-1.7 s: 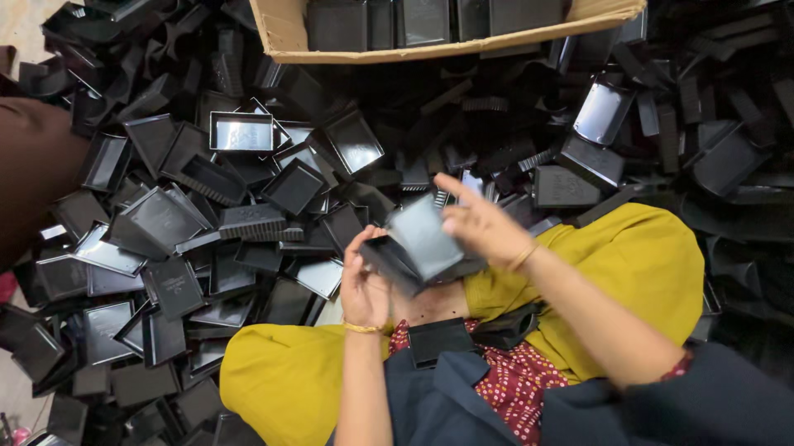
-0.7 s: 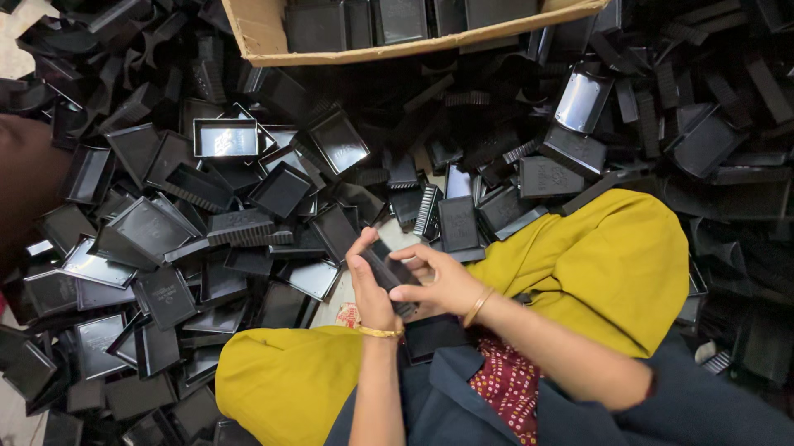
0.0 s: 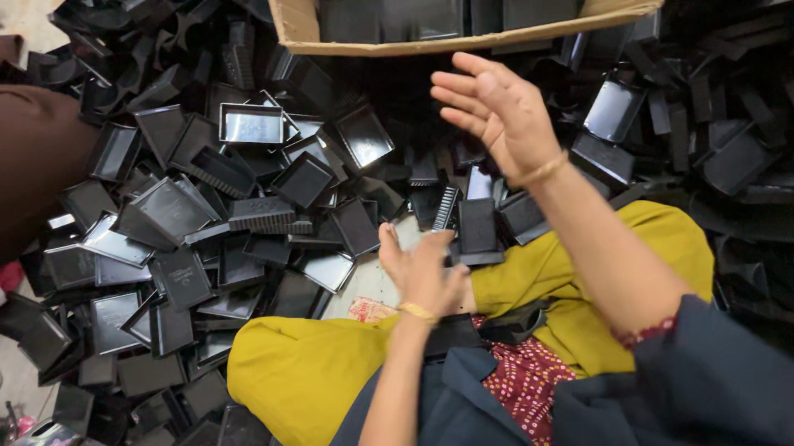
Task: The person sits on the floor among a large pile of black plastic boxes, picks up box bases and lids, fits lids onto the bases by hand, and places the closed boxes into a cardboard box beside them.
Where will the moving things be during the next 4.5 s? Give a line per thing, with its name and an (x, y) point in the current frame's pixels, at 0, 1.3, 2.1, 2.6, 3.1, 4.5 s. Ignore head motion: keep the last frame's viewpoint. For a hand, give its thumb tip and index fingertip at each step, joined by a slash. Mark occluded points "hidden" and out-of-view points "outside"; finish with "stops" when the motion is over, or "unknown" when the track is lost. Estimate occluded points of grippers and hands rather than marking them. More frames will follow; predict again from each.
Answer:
black plastic box base: hidden (391, 277) (415, 282) (409, 112) hidden hidden
black plastic box lid: (478, 225) (475, 210) (420, 272) (410, 106) hidden hidden
black plastic box base: hidden hidden (361, 295) (369, 296) (349, 281) (397, 255)
black plastic box lid: hidden (445, 206) (445, 206) (445, 206) (446, 203) (405, 250)
left hand: (454, 268)/(444, 237) (355, 263)/(364, 246) (384, 247)/(398, 238) (356, 280)/(340, 289) (343, 285)/(332, 262) (370, 236)/(378, 217)
right hand: (476, 95)/(460, 82) (454, 238)/(470, 197) (439, 290)/(419, 273) (460, 148)/(444, 138) (445, 228)/(451, 180) (415, 281)/(403, 240)

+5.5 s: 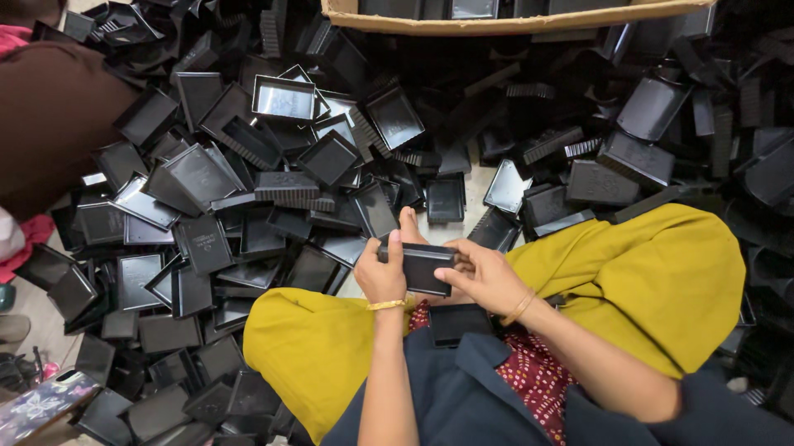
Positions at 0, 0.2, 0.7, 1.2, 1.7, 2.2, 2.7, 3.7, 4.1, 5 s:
black plastic box base: hidden hidden hidden (374, 248) (399, 267) (423, 264) (425, 256) (468, 58) hidden hidden
black plastic box lid: hidden hidden hidden hidden (495, 187) (490, 186) (448, 243) (467, 51) hidden hidden
black plastic box base: hidden hidden hidden hidden hidden (378, 255) (378, 255) (384, 250) (393, 251) (440, 276)
left hand: (393, 233)/(387, 250) (382, 226)/(381, 233) (341, 227)/(319, 195) (367, 241)/(360, 214) (363, 245)/(384, 235) (390, 235)/(416, 217) (384, 233)/(416, 217) (386, 236)/(368, 219) (418, 268)/(385, 228) (417, 246)/(431, 229)
right hand: (441, 277)/(437, 254) (436, 259)/(438, 238) (494, 180)/(497, 171) (474, 181)/(506, 165) (491, 174)/(515, 153) (502, 194)/(501, 178) (449, 261)/(452, 214) (500, 104)/(497, 91) (495, 95)/(472, 76) (461, 265)/(467, 219)

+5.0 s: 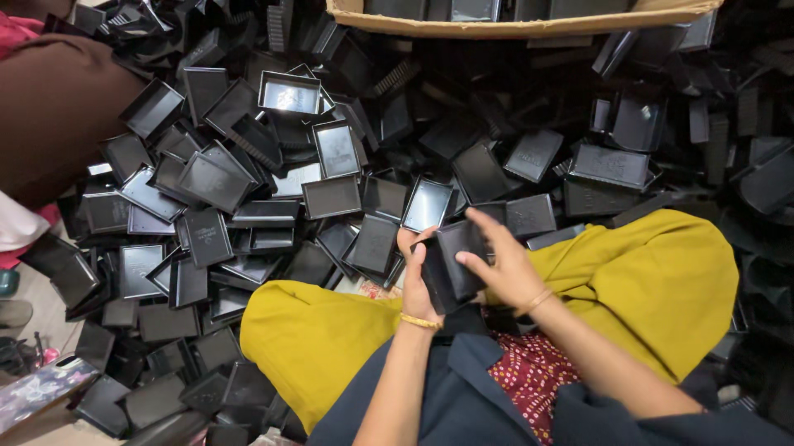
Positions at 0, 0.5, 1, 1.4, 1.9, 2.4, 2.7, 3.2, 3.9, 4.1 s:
black plastic box base: (438, 275) (442, 266) (424, 285) hidden hidden hidden hidden hidden hidden hidden
black plastic box lid: (464, 258) (454, 260) (426, 277) hidden hidden hidden hidden hidden hidden hidden
black plastic box base: (375, 243) (375, 243) (375, 243) (381, 237) (439, 250) (431, 268) (439, 266) (416, 274) hidden hidden
black plastic box lid: (481, 172) (481, 172) (481, 172) (481, 172) (458, 255) (451, 255) (445, 260) (420, 267) hidden hidden
black plastic box base: hidden hidden hidden hidden hidden hidden hidden hidden (410, 217) (390, 240)
left hand: (416, 244)/(431, 228) (404, 238)/(430, 221) (379, 248)/(391, 261) (395, 263)/(373, 217) (442, 252)/(424, 217) (410, 233)/(429, 215) (419, 231)/(433, 215) (382, 236)/(385, 249) (393, 216)/(365, 184) (356, 224)/(375, 197)
right hand: (459, 265)/(466, 220) (448, 279)/(460, 228) (436, 301)/(437, 280) (498, 153)/(502, 146) (458, 251)/(457, 224) (451, 264)/(457, 216) (442, 279)/(445, 228) (428, 282)/(432, 261) (488, 177)/(499, 167) (477, 203)/(488, 199)

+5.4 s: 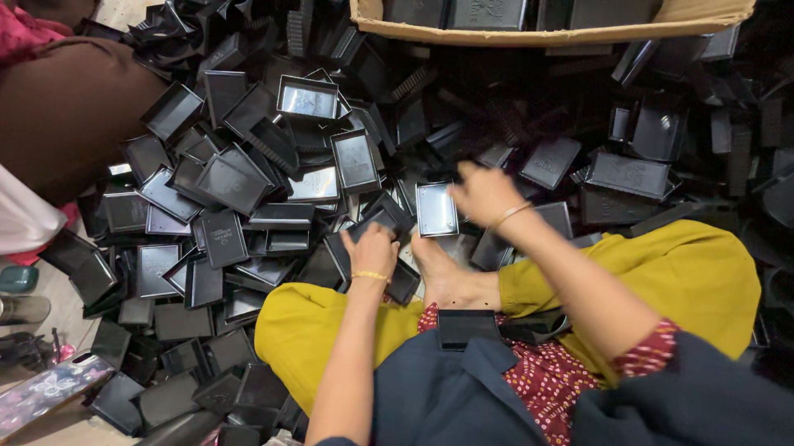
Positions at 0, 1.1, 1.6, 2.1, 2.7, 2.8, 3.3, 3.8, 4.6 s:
black plastic box base: (380, 219) (425, 258) (440, 293) (439, 249) hidden hidden hidden hidden hidden
black plastic box lid: hidden (439, 251) (446, 281) (440, 240) hidden hidden hidden hidden hidden
black plastic box base: hidden (385, 217) (385, 217) (385, 217) (395, 222) (399, 215) (401, 231) (425, 251) hidden
black plastic box lid: hidden (458, 195) (458, 195) (458, 195) (463, 197) (489, 191) (471, 213) (434, 247) hidden
left hand: (396, 245)/(390, 237) (395, 231)/(417, 219) (401, 240)/(424, 251) (389, 223)/(404, 224) (396, 199)/(393, 198) (405, 189)/(400, 193) (380, 233)/(385, 204) (401, 221)/(421, 209) (378, 219)/(352, 199)
right hand: (455, 188)/(464, 171) (439, 265)/(445, 222) (460, 279)/(440, 275) (460, 249)/(462, 230) (473, 197)/(478, 198) (482, 200)/(494, 201) (476, 239)/(477, 208) (441, 273)/(436, 238) (474, 155)/(487, 150)

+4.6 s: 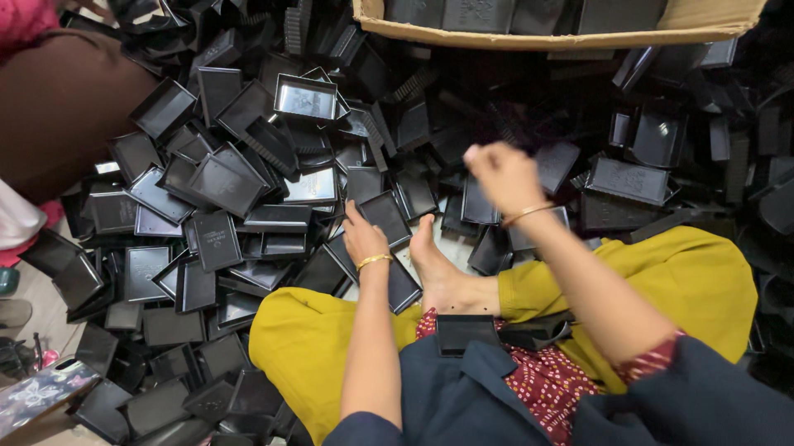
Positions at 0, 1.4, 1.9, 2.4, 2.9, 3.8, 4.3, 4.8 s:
black plastic box base: (385, 219) (427, 253) (428, 266) hidden hidden hidden hidden hidden
black plastic box lid: (480, 201) (438, 246) (430, 256) hidden hidden hidden hidden hidden
black plastic box base: (363, 185) (363, 185) (363, 185) (363, 179) (390, 230) (438, 275) (494, 21) hidden
black plastic box lid: hidden hidden hidden hidden (478, 210) (441, 265) (495, 16) hidden
black plastic box base: hidden hidden hidden hidden hidden (377, 209) (380, 212) (378, 252)
black plastic box lid: hidden hidden hidden hidden hidden (527, 232) (527, 232) (472, 220)
left hand: (374, 221)/(347, 201) (395, 220)/(416, 202) (396, 216)/(393, 234) (383, 179)/(366, 153) (391, 220)/(385, 195) (413, 232)/(409, 245) (374, 204)/(358, 197) (373, 242)/(367, 213)
right hand: (472, 158)/(485, 154) (434, 275)/(443, 223) (437, 279)/(441, 262) (455, 187)/(452, 163) (477, 222)/(486, 209) (451, 275)/(445, 264) (516, 138)/(507, 128) (476, 235)/(482, 220)

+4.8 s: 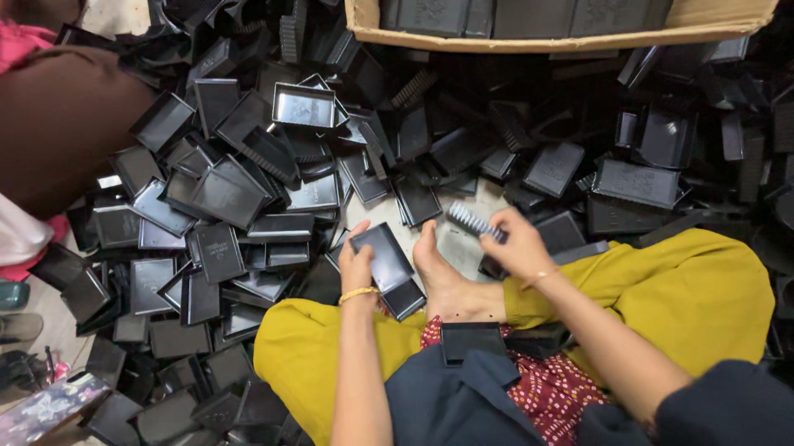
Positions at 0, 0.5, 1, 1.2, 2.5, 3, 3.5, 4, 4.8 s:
black plastic box base: (382, 256) (421, 258) (427, 261) (435, 260) hidden hidden hidden hidden hidden
black plastic box lid: (476, 223) (458, 234) (444, 252) (445, 253) hidden hidden hidden hidden hidden
black plastic box base: hidden hidden hidden hidden (364, 236) (372, 269) (407, 270) (429, 269) (441, 164)
black plastic box lid: (553, 168) (553, 168) (553, 168) (553, 168) (548, 165) (540, 169) (533, 157) (437, 259) (443, 158)
left hand: (377, 247)/(371, 218) (380, 229)/(410, 210) (394, 226)/(419, 207) (391, 226)/(417, 207) (367, 237)/(344, 216) (343, 254)/(346, 233) (361, 243)/(394, 223) (385, 236)/(412, 220) (377, 223)/(372, 229)
right hand: (481, 238)/(487, 222) (449, 260)/(475, 225) (441, 276)/(443, 226) (442, 277)/(445, 228) (521, 211)/(512, 167) (512, 196)/(539, 164) (507, 178)/(539, 153) (442, 295)/(444, 248) (475, 203)/(477, 204)

